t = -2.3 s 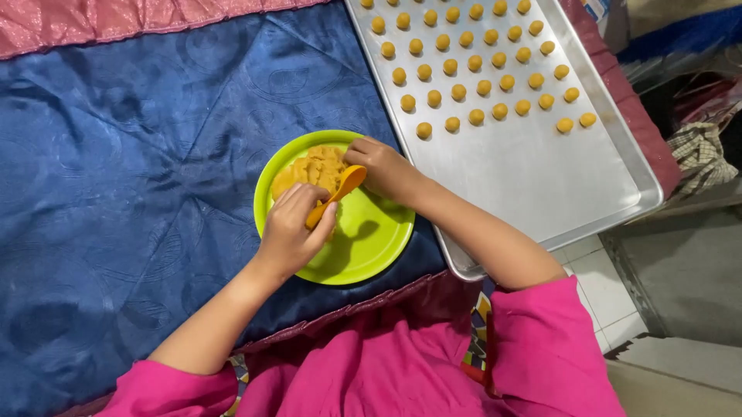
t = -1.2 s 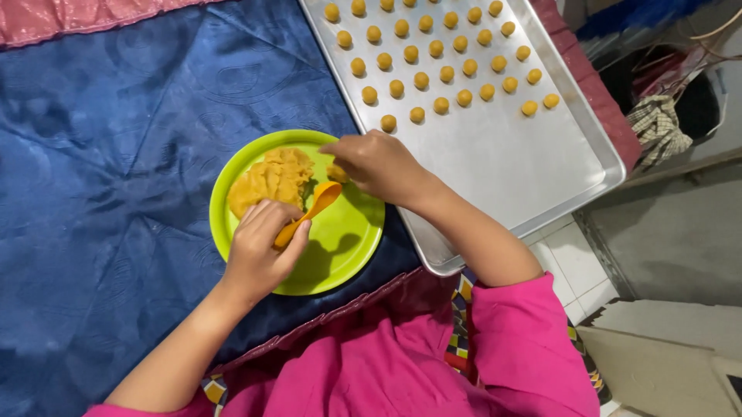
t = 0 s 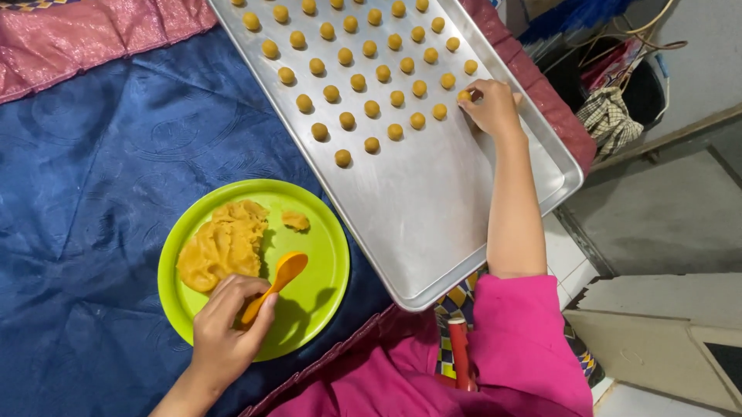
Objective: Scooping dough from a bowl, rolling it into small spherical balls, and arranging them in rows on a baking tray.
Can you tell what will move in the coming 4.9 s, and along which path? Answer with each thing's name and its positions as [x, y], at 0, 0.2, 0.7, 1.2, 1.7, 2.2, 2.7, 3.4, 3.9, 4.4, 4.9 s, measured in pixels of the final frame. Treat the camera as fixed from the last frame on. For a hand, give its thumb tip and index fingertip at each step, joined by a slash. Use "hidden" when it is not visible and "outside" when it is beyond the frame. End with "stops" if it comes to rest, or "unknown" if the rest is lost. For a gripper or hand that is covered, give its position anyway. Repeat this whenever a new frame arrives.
orange plastic measuring spoon: [277, 284] [278, 283] [275, 270] [361, 182] [370, 189] [356, 211] [351, 216] [300, 240] [186, 269] [215, 284] [227, 290]
left hand: [272, 301]/[267, 292] [272, 299]/[267, 292] [271, 289]/[266, 283] [359, 189]/[366, 187] [368, 193]/[374, 193] [353, 214]/[358, 214] [347, 224]/[353, 222] [297, 247]/[302, 244] [184, 282]/[187, 277] [210, 299]/[215, 293] [222, 305]/[225, 302]
right hand: [461, 103]/[464, 96] [457, 99]/[458, 75] [439, 119]/[435, 108] [418, 138]/[413, 118] [417, 127]/[411, 119] [396, 143]/[393, 127] [401, 144]/[392, 120] [354, 179]/[339, 133] [320, 209]/[299, 179] [297, 233]/[286, 236] [276, 239]/[250, 211]

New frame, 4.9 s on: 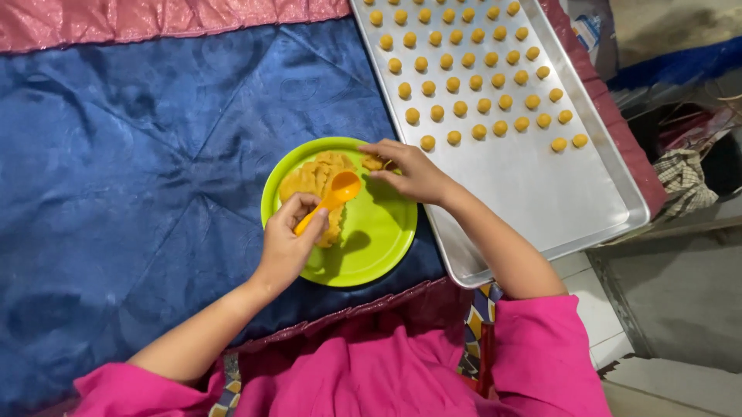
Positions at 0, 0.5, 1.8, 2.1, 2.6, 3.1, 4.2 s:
small piece of yellow dough: [373, 163] [365, 151] [380, 158] [395, 146] stops
right hand: [371, 175]/[358, 147] [368, 174]/[353, 142] [378, 163]/[363, 154] [382, 153]/[375, 136] [378, 177]/[380, 158] [385, 155]/[375, 156] [392, 149]/[379, 148]

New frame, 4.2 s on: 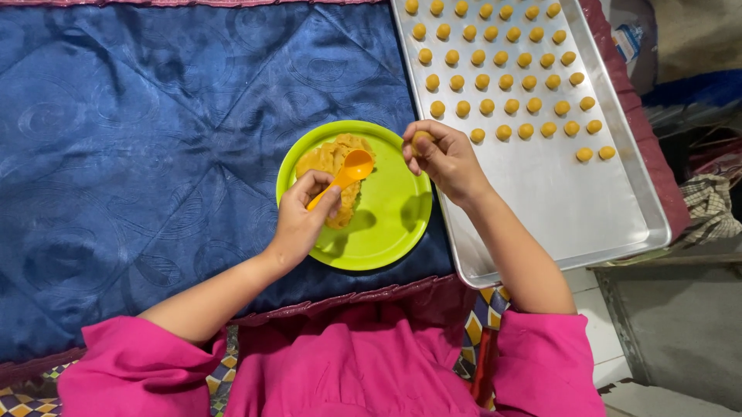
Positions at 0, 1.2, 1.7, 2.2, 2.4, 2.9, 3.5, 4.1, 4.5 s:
orange plastic measuring spoon: [343, 178] [341, 175] [342, 177] [343, 176] [343, 177] [342, 178] [351, 192] [360, 206] [361, 204]
small piece of yellow dough: [421, 140] [408, 143] [405, 149] [403, 155] [401, 156] [396, 158] [369, 177] [379, 190] [380, 190]
left hand: [337, 188]/[341, 189] [334, 185]/[339, 187] [336, 187]/[340, 188] [336, 186]/[340, 188] [336, 186]/[340, 189] [337, 187]/[340, 188] [346, 200]/[346, 196] [355, 212]/[354, 207] [353, 210]/[353, 205]
right hand: [419, 136]/[405, 133] [404, 145]/[398, 128] [406, 145]/[395, 118] [395, 163]/[392, 126] [395, 159]/[385, 147] [392, 164]/[386, 141] [374, 182]/[365, 168] [378, 196]/[365, 185] [406, 188]/[364, 169]

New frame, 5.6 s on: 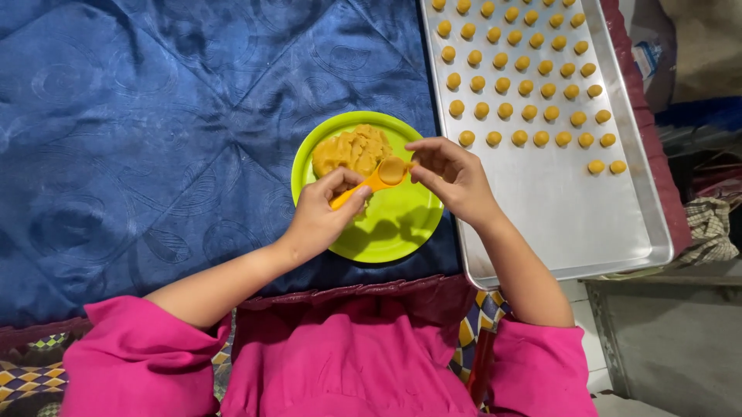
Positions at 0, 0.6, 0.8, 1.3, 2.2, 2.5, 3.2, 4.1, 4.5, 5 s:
orange plastic measuring spoon: [372, 183] [375, 187] [361, 168] [358, 166] [373, 193] [374, 193] [362, 176] [347, 158] [350, 154] [349, 151]
small piece of yellow dough: [392, 170] [395, 174] [379, 153] [375, 150] [398, 178] [396, 176] [418, 153] [412, 161] [423, 157] [428, 171]
left hand: [366, 190]/[368, 188] [367, 194]/[367, 195] [353, 175]/[357, 175] [350, 170]/[353, 173] [367, 199]/[368, 201] [369, 198]/[368, 200] [355, 181]/[357, 183] [352, 164]/[346, 134] [367, 191]/[368, 160] [361, 191]/[368, 171]
right hand: [413, 171]/[408, 145] [410, 180]/[402, 159] [399, 179]/[396, 156] [389, 177]/[377, 166] [387, 180]/[387, 166] [395, 172]/[393, 166] [422, 156]/[415, 141] [409, 177]/[398, 149] [421, 159]/[408, 152] [420, 180]/[412, 165]

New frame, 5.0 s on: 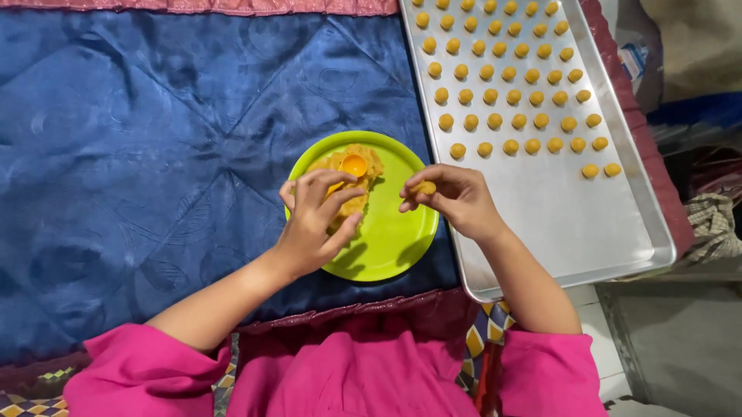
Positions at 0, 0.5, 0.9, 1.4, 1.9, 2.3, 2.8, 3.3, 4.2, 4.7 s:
orange plastic measuring spoon: [344, 175] [345, 175] [341, 184] [342, 192] [343, 202] stops
small piece of yellow dough: [424, 188] [423, 179] [419, 189] [407, 159] hidden hidden hidden hidden hidden hidden
left hand: [360, 212]/[365, 191] [362, 212]/[368, 198] [350, 190]/[356, 148] [396, 93]/[445, 97] [403, 122]/[480, 111] [410, 168]/[485, 127] [428, 255]/[479, 164] [472, 251]/[481, 177] [453, 230]/[470, 155] [434, 272]/[472, 199]
right hand: [416, 197]/[408, 182] [427, 179]/[412, 168] [418, 196]/[412, 171] [396, 173]/[498, 96] [369, 302]/[341, 208] [385, 345]/[319, 248] [426, 275]/[377, 178] [414, 274]/[369, 174] [418, 253]/[371, 162] [428, 310]/[377, 207]

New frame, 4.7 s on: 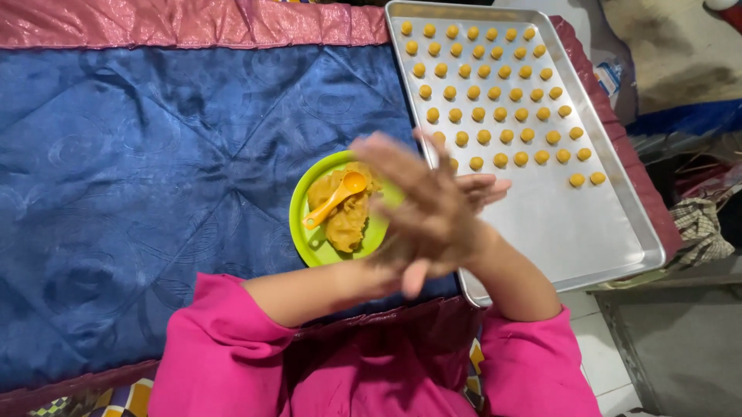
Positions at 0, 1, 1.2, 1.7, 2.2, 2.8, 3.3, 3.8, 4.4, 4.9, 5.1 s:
left hand: [419, 268]/[449, 199] [430, 204]/[436, 147] [432, 185]/[467, 169] [373, 137]/[433, 101] [389, 167]/[446, 138] [406, 213]/[419, 126] [443, 221]/[458, 172] [442, 229]/[458, 174] [413, 175]/[443, 150] [426, 222]/[427, 164] [426, 232]/[439, 173]
right hand: [412, 296]/[360, 203] [398, 274]/[360, 186] [423, 252]/[393, 153] [379, 298]/[343, 218] [390, 315]/[319, 225] [374, 269]/[345, 185] [378, 323]/[307, 248] [402, 248]/[362, 146] [380, 312]/[319, 228] [377, 215]/[358, 142] [393, 236]/[363, 159]

